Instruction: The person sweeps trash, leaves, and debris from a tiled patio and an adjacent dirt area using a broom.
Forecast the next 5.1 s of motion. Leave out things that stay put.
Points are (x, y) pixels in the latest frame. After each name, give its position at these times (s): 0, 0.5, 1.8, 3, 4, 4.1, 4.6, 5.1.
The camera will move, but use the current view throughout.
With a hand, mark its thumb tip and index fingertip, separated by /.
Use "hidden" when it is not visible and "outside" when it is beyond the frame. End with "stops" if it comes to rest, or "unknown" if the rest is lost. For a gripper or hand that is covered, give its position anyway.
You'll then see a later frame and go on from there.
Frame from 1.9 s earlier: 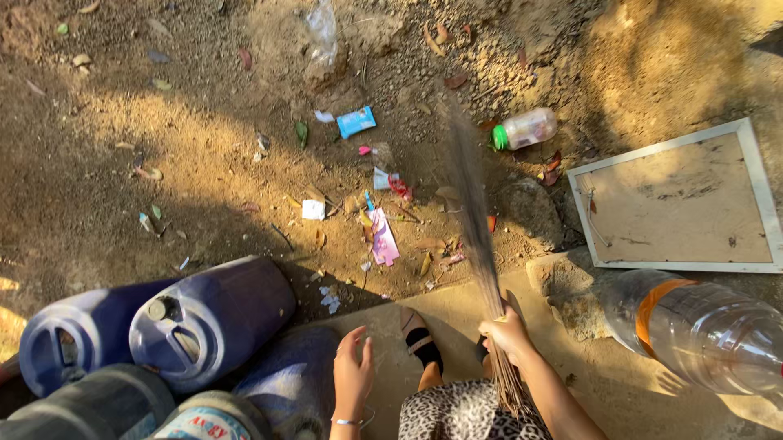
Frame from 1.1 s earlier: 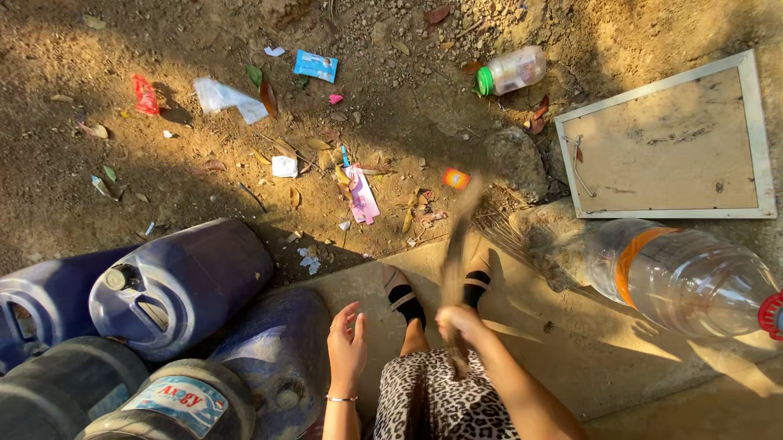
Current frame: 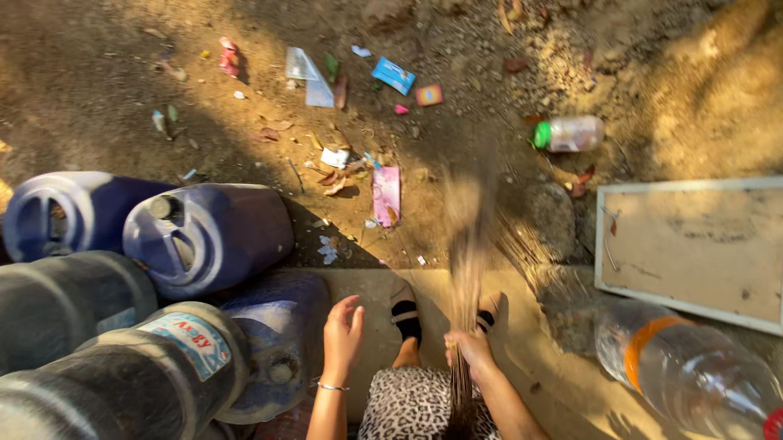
stick broom: (465, 293) (418, 216) (395, 198) (429, 269) (464, 167) (483, 142) (621, 135) (581, 126)
pink packaging card: (387, 196) (387, 196) (352, 76) (355, 86) stops
white square wrapper: (334, 158) (334, 158) (331, 151) hidden (339, 28) stops
left hand: (360, 308)/(355, 297) (324, 325)/(320, 314) (321, 334)/(315, 324) (349, 311)/(343, 301) (495, 224)/(494, 222) (513, 213)/(508, 212) (514, 168)/(501, 165) (503, 140)/(487, 133)
right hand: (447, 332)/(446, 341) (441, 290)/(446, 274) (419, 243)/(425, 224) (424, 313)/(427, 316) (487, 282)/(500, 242) (494, 266)/(509, 234) (583, 181)/(618, 172) (585, 190)/(599, 159)

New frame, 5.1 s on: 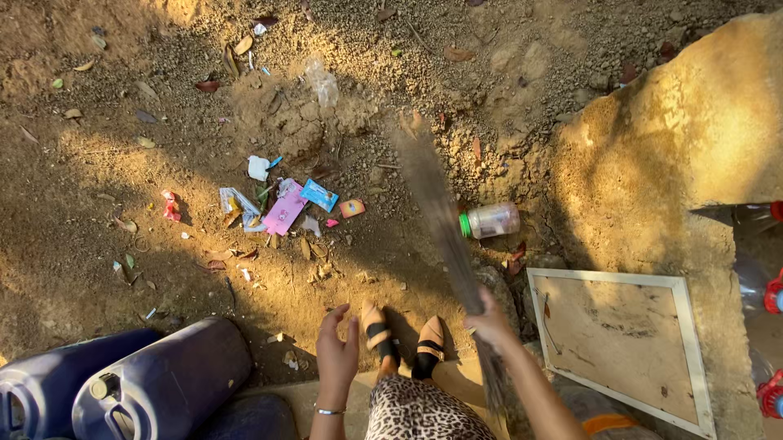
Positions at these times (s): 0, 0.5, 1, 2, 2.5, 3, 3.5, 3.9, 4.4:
stick broom: (455, 257) (387, 206) (468, 137) outside outside outside (476, 43) (473, 9) (441, 36)
crumpled clear plastic bag: (322, 83) (313, 67) outside outside outside outside stops
large dry brown leaf: hidden outside outside outside outside outside (300, 97) stops
left hand: (355, 318)/(346, 307) (349, 246)/(345, 239) (327, 132)/(322, 123) outside outside outside (387, 44)/(382, 27) (369, 53)/(363, 35) (379, 23)/(373, 11)
right hand: (464, 325)/(480, 284) (406, 252)/(418, 223) (459, 158)/(476, 140) (548, 32)/(553, 12) outside (494, 19)/outside (478, 89)/(482, 79) (500, 73)/(508, 31) (462, 61)/(465, 39)

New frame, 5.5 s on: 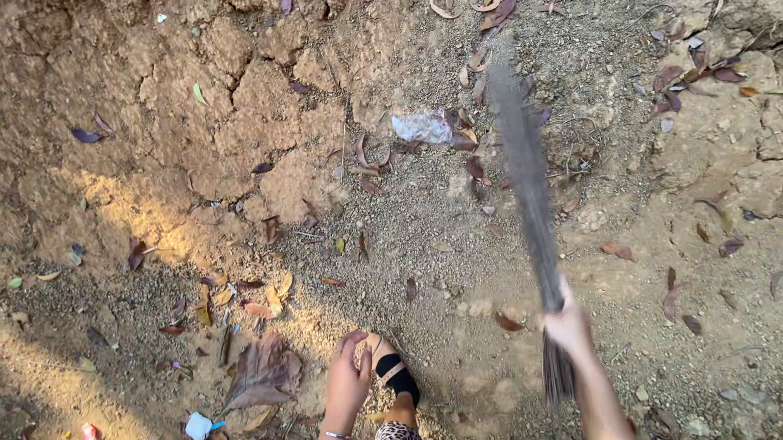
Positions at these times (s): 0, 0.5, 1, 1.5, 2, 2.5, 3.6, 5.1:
stick broom: (536, 226) (442, 263) (506, 168) (439, 264) (353, 355) (442, 397) outside outside
pink packaging card: outside outside outside outside outside outside outside (143, 379)
white square wrapper: (198, 425) (198, 425) (198, 425) (198, 425) (198, 425) (198, 425) (198, 425) outside
crumpled clear plastic bag: (422, 126) (332, 170) (251, 211) (243, 242) (247, 266) (219, 299) stops
left hand: (368, 350)/(363, 338) (369, 322)/(366, 313) (349, 316)/(348, 305) (356, 335)/(353, 325) (344, 423)/(338, 411) outside outside outside
right hand: (546, 319)/(567, 275) (487, 335)/(477, 290) (489, 220)/(505, 194) (478, 367)/(481, 314) (398, 420)/(390, 370) outside/(442, 414) outside outside

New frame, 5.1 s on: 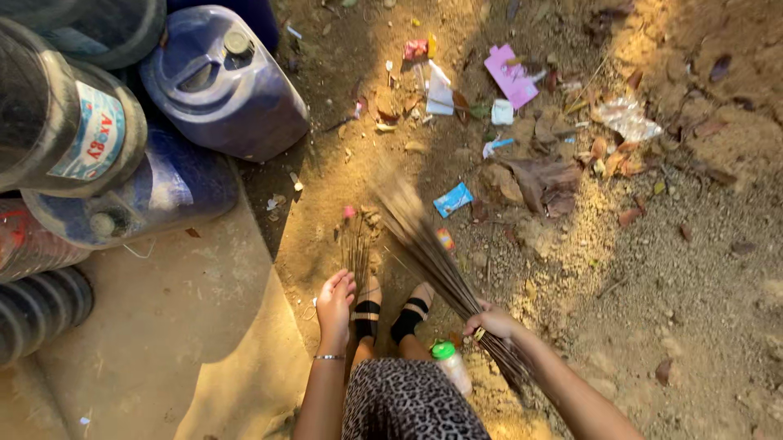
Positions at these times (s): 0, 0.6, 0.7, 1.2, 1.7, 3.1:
stick broom: (447, 275) (510, 283) (497, 282) (443, 249) (370, 232) (329, 56)
blue wrapper: (453, 199) (472, 143) (467, 144) (479, 117) (486, 112) (486, 112)
small orange packet: (444, 240) (473, 198) (478, 191) (471, 182) stops
large dry brown leaf: (544, 185) (584, 95) stops
small bright pink scrap: (349, 211) (262, 221) (262, 221) (262, 221) (270, 198) outside
left hand: (345, 280)/(347, 273) (360, 290)/(362, 283) (359, 291)/(361, 284) (300, 308)/(302, 299) (193, 327)/(197, 318) (297, 72)/(300, 70)
right hand: (474, 337)/(473, 325) (518, 335)/(519, 300) (510, 330)/(513, 304) (450, 309)/(455, 285) (375, 251)/(375, 253) (341, 95)/(343, 99)

